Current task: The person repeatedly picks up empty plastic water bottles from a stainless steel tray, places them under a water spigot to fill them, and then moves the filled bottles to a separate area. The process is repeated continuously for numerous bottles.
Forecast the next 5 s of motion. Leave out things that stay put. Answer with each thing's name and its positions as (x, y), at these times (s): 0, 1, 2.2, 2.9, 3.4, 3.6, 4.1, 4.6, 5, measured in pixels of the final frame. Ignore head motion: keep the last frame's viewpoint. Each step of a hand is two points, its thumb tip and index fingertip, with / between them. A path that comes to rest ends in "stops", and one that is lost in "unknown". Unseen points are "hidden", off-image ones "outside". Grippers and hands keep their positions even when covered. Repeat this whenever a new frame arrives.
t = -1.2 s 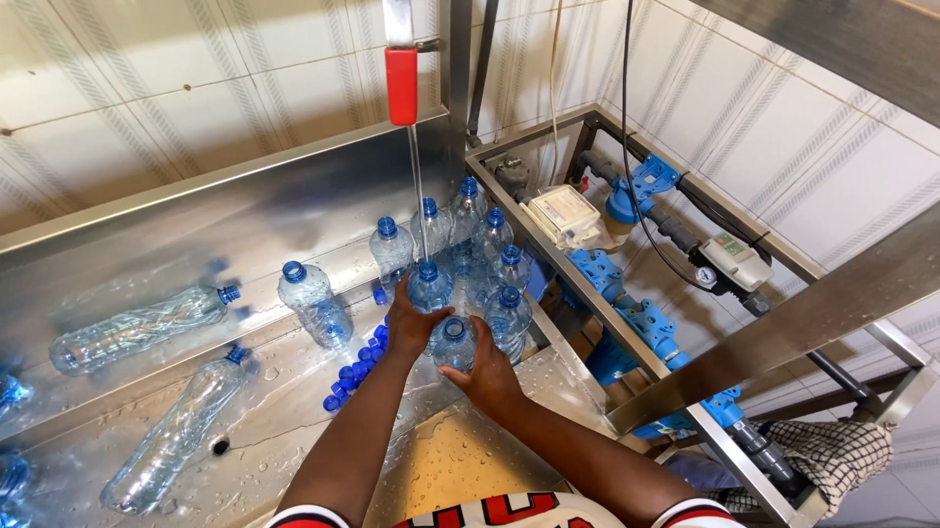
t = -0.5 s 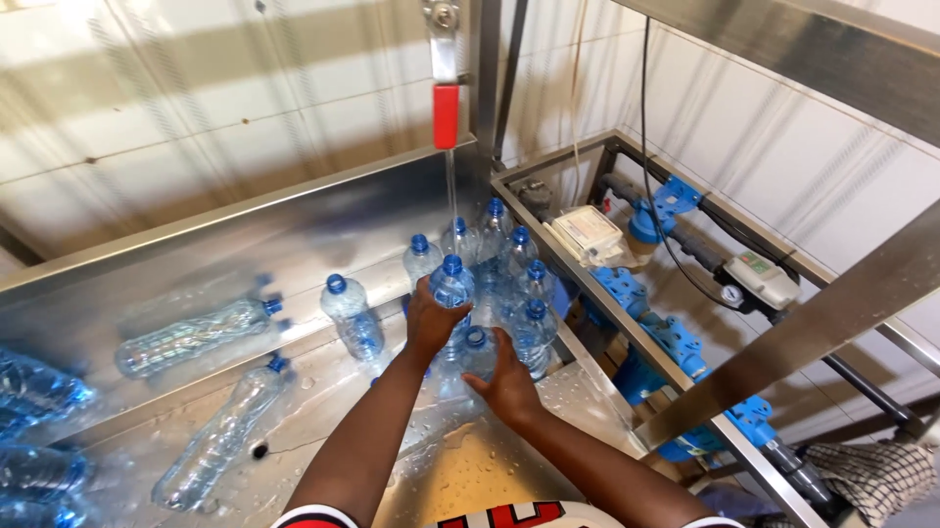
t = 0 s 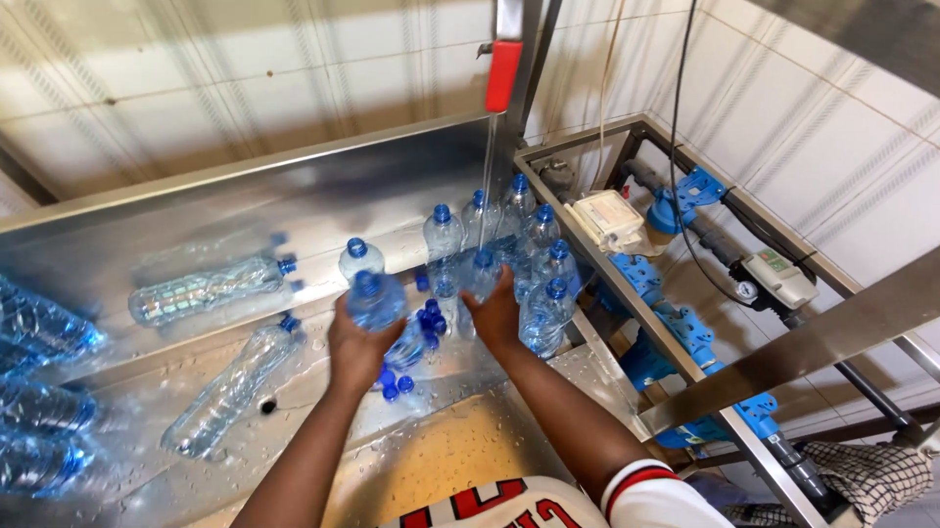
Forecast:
clear plastic water bottle: (380, 312) (286, 398) (231, 451) (210, 450) (164, 452) (107, 471) (35, 496) (26, 514) outside
clear plastic water bottle: (232, 390) (232, 390) (232, 390) (232, 390) (232, 390) (232, 390) (232, 390) (263, 370) (339, 412)
blue bottle cap: hidden hidden hidden (271, 385) (233, 389) (164, 390) outside outside outside
left hand: (415, 323)/(365, 295) (327, 395)/(278, 372) (206, 441)/(245, 437) (147, 464)/(168, 454) (106, 496)/(96, 478) (128, 522)/(50, 502) (138, 480)/(41, 514) (101, 485)/(9, 527) (223, 422)/(198, 413)
right hand: (460, 294)/(503, 263) (412, 397)/(403, 375) (274, 395)/(270, 385) (303, 341)/(318, 349) (302, 335)/(324, 356) (221, 333)/(245, 343) (77, 472)/(79, 432) (215, 442)/(229, 420) (310, 381)/(358, 339)

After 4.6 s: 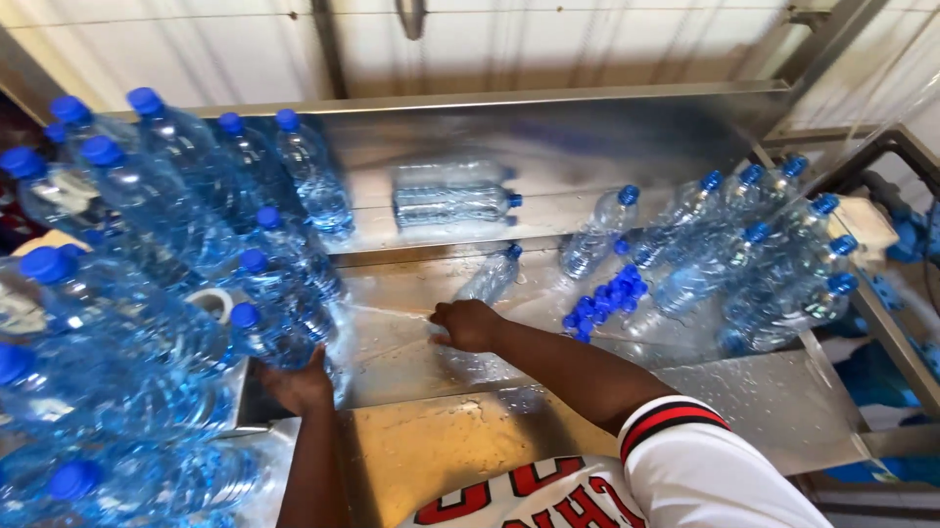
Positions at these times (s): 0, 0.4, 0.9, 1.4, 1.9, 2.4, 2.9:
clear plastic water bottle: (286, 349) (277, 367) hidden hidden hidden hidden hidden
clear plastic water bottle: (483, 287) (521, 344) (516, 325) (668, 355) (860, 367) (889, 357) (889, 357)
clear plastic water bottle: (454, 205) (454, 205) (433, 205) (414, 232) (639, 304) (735, 320) (731, 318)
blue bottle cap: (245, 315) (216, 334) hidden hidden hidden hidden hidden
left hand: (323, 345)/(262, 356) (426, 323)/(409, 309) (429, 238)/(427, 194) (417, 256)/(396, 217) (631, 335)/(596, 286) (714, 344)/(680, 300) (706, 348)/(681, 304)
right hand: (432, 337)/(437, 322) (495, 309)/(545, 283) (502, 325)/(568, 307) (686, 377)/(654, 362) (815, 368)/(904, 381) (826, 387)/(935, 384) (809, 385)/(807, 363)

